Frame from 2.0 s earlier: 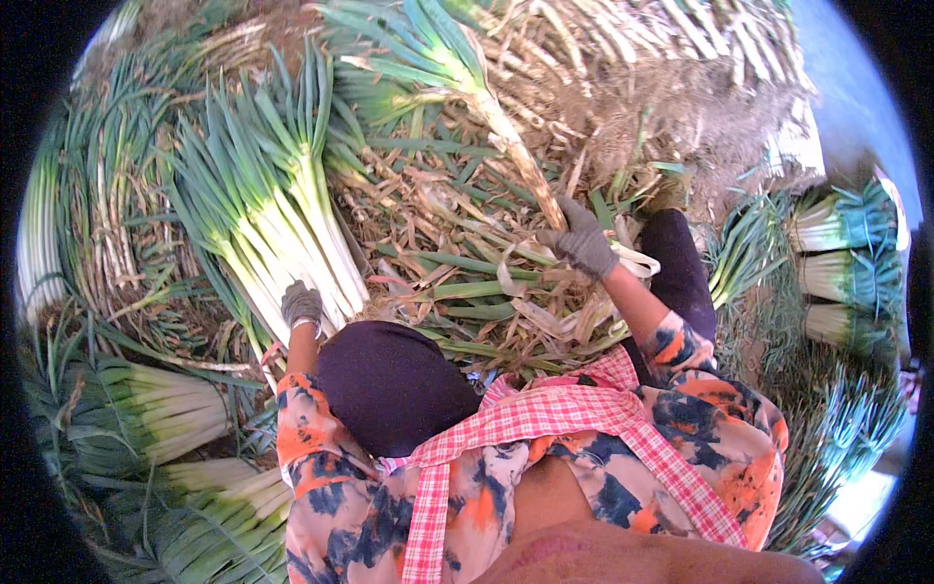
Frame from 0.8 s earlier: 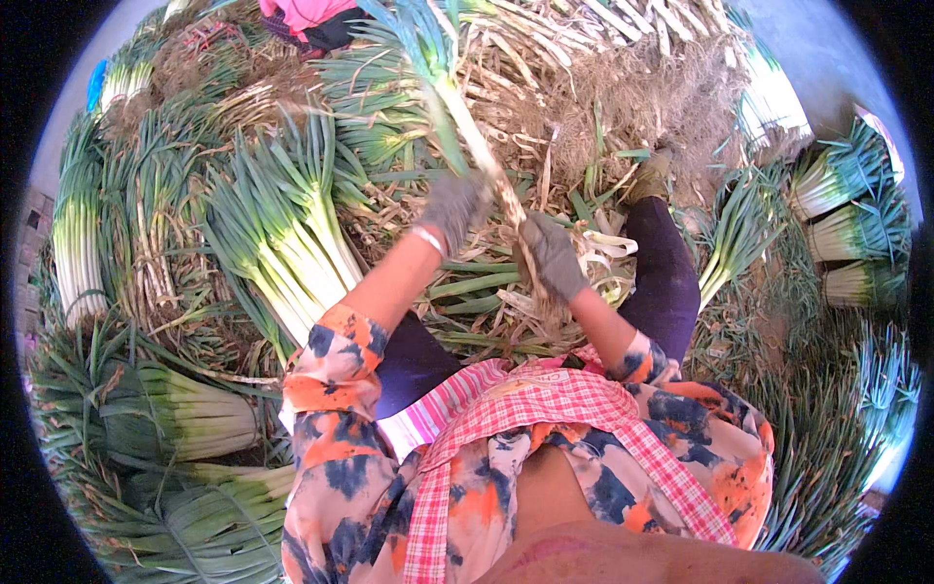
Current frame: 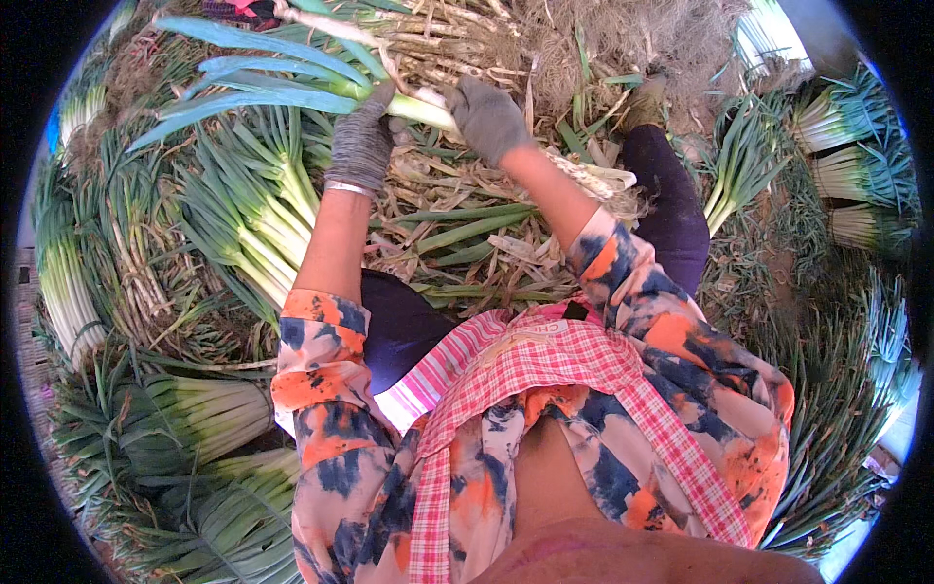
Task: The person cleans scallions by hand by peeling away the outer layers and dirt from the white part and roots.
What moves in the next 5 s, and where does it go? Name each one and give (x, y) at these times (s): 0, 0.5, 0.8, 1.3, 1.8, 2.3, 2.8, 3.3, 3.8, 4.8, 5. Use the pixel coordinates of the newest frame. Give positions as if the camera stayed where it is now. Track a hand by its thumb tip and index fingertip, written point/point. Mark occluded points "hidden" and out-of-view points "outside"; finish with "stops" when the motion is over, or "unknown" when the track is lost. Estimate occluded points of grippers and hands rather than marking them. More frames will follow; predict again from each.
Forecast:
scallion: (401, 105) (399, 106) (306, 129) (329, 121) (281, 189) (251, 112) (242, 262) hidden hidden hidden hidden
scallion: hidden hidden hidden hidden hidden hidden hidden hidden outside (429, 48) (410, 36)
left hand: (388, 87)/(391, 90) (361, 91)/(370, 85) (255, 109)/(277, 106) (270, 95)/(292, 89) (229, 193)/(236, 186) (296, 121)/(277, 123) (247, 257)/(241, 260) (311, 263)/(287, 261) (310, 294)/(288, 288) (402, 20)/(406, 27) (441, 69)/(448, 84)
right hand: (446, 104)/(454, 105) (445, 113)/(451, 97) (543, 239)/(543, 230) (414, 151)/(397, 146) (605, 271)/(601, 268) (410, 203)/(403, 170) (457, 238)/(453, 226) (430, 246)/(426, 232) outside (551, 184)/(553, 160) (546, 169)/(539, 154)

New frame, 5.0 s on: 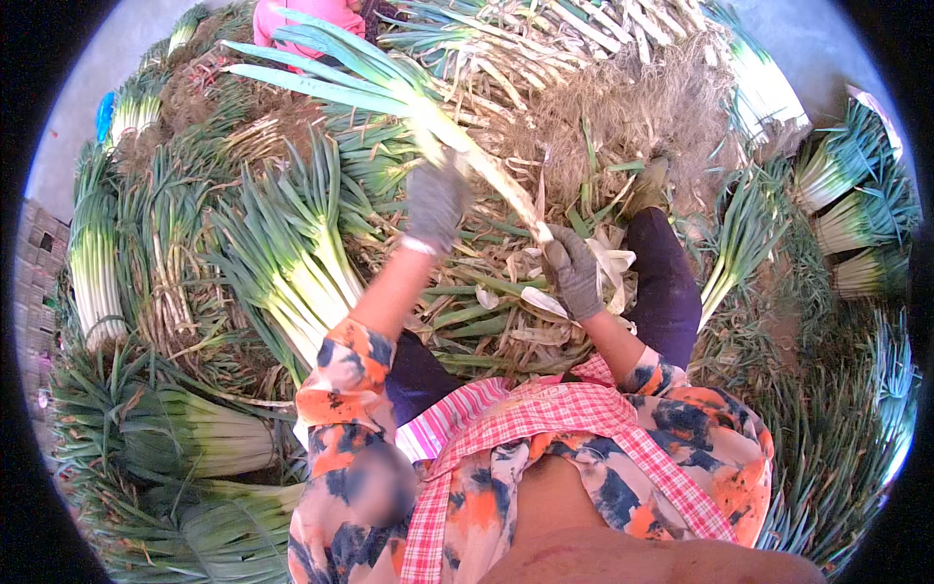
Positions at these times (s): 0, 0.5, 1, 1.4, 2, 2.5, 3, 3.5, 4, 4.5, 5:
scallion: (447, 130) (411, 189) (343, 218) (352, 211) (367, 205) (364, 216) (319, 214) (297, 264) hidden hidden hidden
scallion: hidden hidden hidden hidden hidden hidden hidden hidden hidden (516, 37) (500, 112)
left hand: (468, 161)/(474, 173) (372, 143)/(383, 146) (278, 182)/(298, 180) (276, 187)/(295, 190) (288, 173)/(312, 173) (282, 183)/(297, 183) (250, 185)/(242, 171) (302, 260)/(285, 259) (357, 297)/(328, 298) (359, 306)/(335, 303) (363, 252)/(350, 249)
right hand: (548, 248)/(544, 236) (518, 283)/(517, 264) (538, 322)/(529, 315) (545, 253)/(544, 235) (439, 229)/(443, 220) (532, 254)/(537, 241) (407, 267)/(398, 240) (464, 311)/(460, 298) (488, 165)/(488, 156) (565, 82)/(580, 69) (545, 242)/(560, 221)

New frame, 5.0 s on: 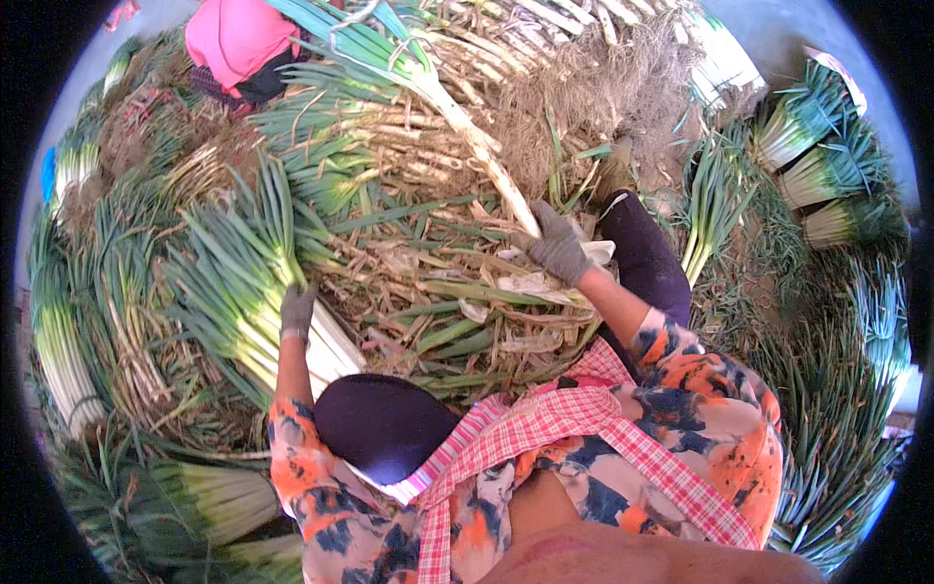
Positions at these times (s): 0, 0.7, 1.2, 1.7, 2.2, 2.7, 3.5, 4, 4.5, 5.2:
scallion: (444, 102) (374, 153) (375, 155) (365, 197) (383, 208) (286, 239) (279, 277) (263, 290) (226, 298) (283, 303)
left hand: (316, 282)/(302, 281) (358, 135)/(354, 146) (518, 354)/(524, 319) (330, 176)/(332, 184) (351, 189)/(352, 189) (210, 218)/(223, 207) (209, 269)/(225, 263) (203, 295)/(214, 290) (160, 286)/(166, 280) (290, 299)/(278, 301)
right hand: (514, 237)/(526, 212) (486, 300)/(487, 289) (484, 261)/(481, 246) (486, 212)/(484, 190) (414, 181)/(404, 184) (537, 324)/(532, 314) (517, 326)/(502, 314) (615, 336)/(603, 327) (365, 331)/(348, 305) (466, 304)/(462, 295)

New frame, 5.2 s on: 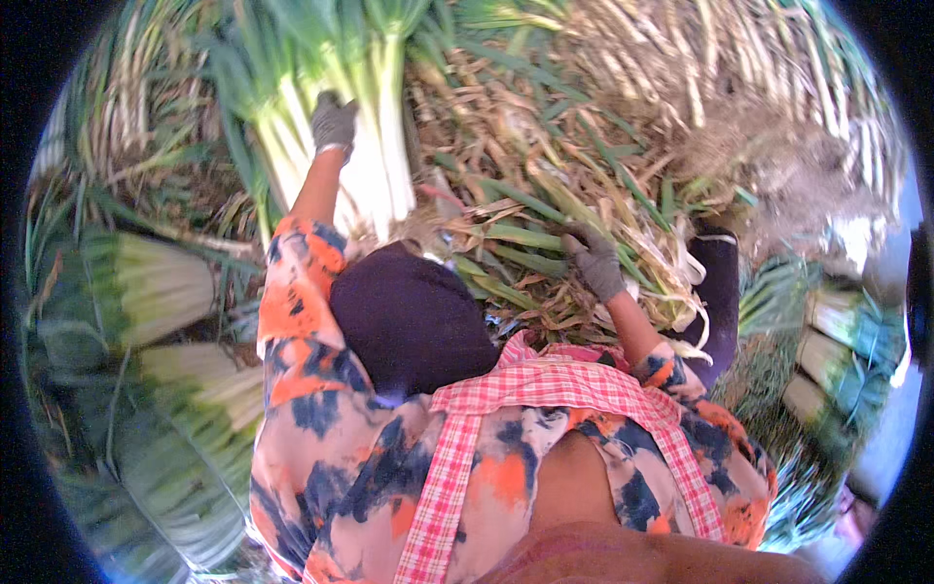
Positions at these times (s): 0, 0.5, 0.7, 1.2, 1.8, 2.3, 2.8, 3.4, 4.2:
scallion: hidden outside outside (725, 60) (707, 83) (645, 45) (631, 118) (627, 119) (564, 78)
left hand: (354, 103)/(336, 97) (372, 136)/(323, 123) (370, 139)/(323, 127) (493, 57)/(466, 45) (722, 40)/(709, 25) (651, 83)/(632, 70) (649, 42)/(635, 37) (652, 51)/(638, 41) (575, 11)/(564, 21)
right hand: (565, 236)/(564, 223) (678, 81)/(686, 73) (669, 89)/(680, 78) (707, 222)/(716, 207) (655, 282)/(656, 261) (664, 264)/(661, 243) (653, 134)/(645, 114) (633, 114)/(636, 89) (615, 257)/(608, 223)

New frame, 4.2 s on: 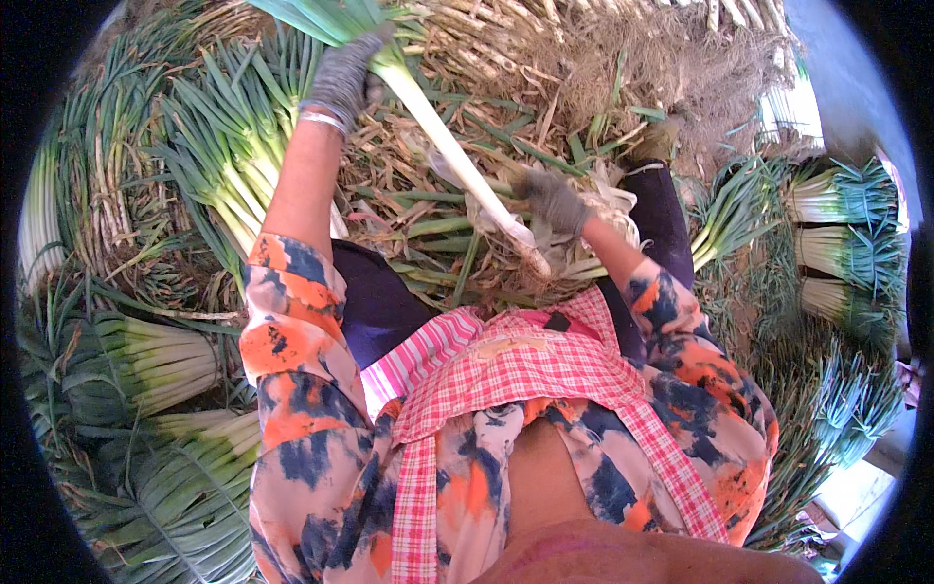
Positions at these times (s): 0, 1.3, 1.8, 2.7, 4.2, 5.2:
scallion: (401, 85) (304, 102) (279, 122) (196, 132) hidden hidden
left hand: (385, 35)/(390, 44) (250, 73)/(258, 71) (222, 100)/(240, 93) (187, 122)/(184, 120) (250, 238)/(236, 230) (248, 241)/(229, 240)
right hand: (518, 214)/(506, 188) (545, 236)/(525, 209) (652, 267)/(646, 250) (442, 229)/(435, 198) (499, 223)/(499, 213) (557, 19)/(566, 12)

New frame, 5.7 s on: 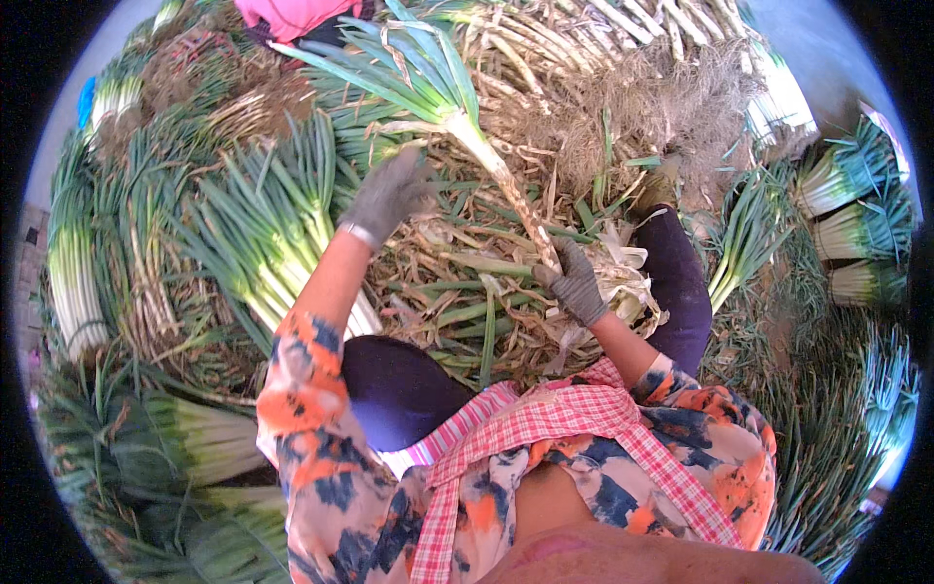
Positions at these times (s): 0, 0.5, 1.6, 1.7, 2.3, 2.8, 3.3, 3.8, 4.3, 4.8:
scallion: (470, 137) (482, 123) (430, 114) (395, 167) (330, 200) (355, 195) (322, 225) (337, 205) (235, 259) (272, 312)
left hand: (419, 160)/(421, 154) (538, 267)/(535, 250) (423, 161)/(427, 161) (370, 130)/(383, 130) (288, 163)/(290, 170) (302, 150)/(318, 145) (270, 189)/(283, 181) (290, 177)/(294, 175) (210, 220)/(185, 203) (289, 323)/(273, 322)
right hand: (541, 265)/(548, 242) (563, 254)/(563, 237) (547, 252)/(551, 230) (524, 286)/(528, 257) (556, 319)/(549, 311) (441, 265)/(425, 234) (607, 367)/(594, 357) (499, 300)/(494, 257) (443, 287)/(438, 260) (511, 299)/(508, 296)

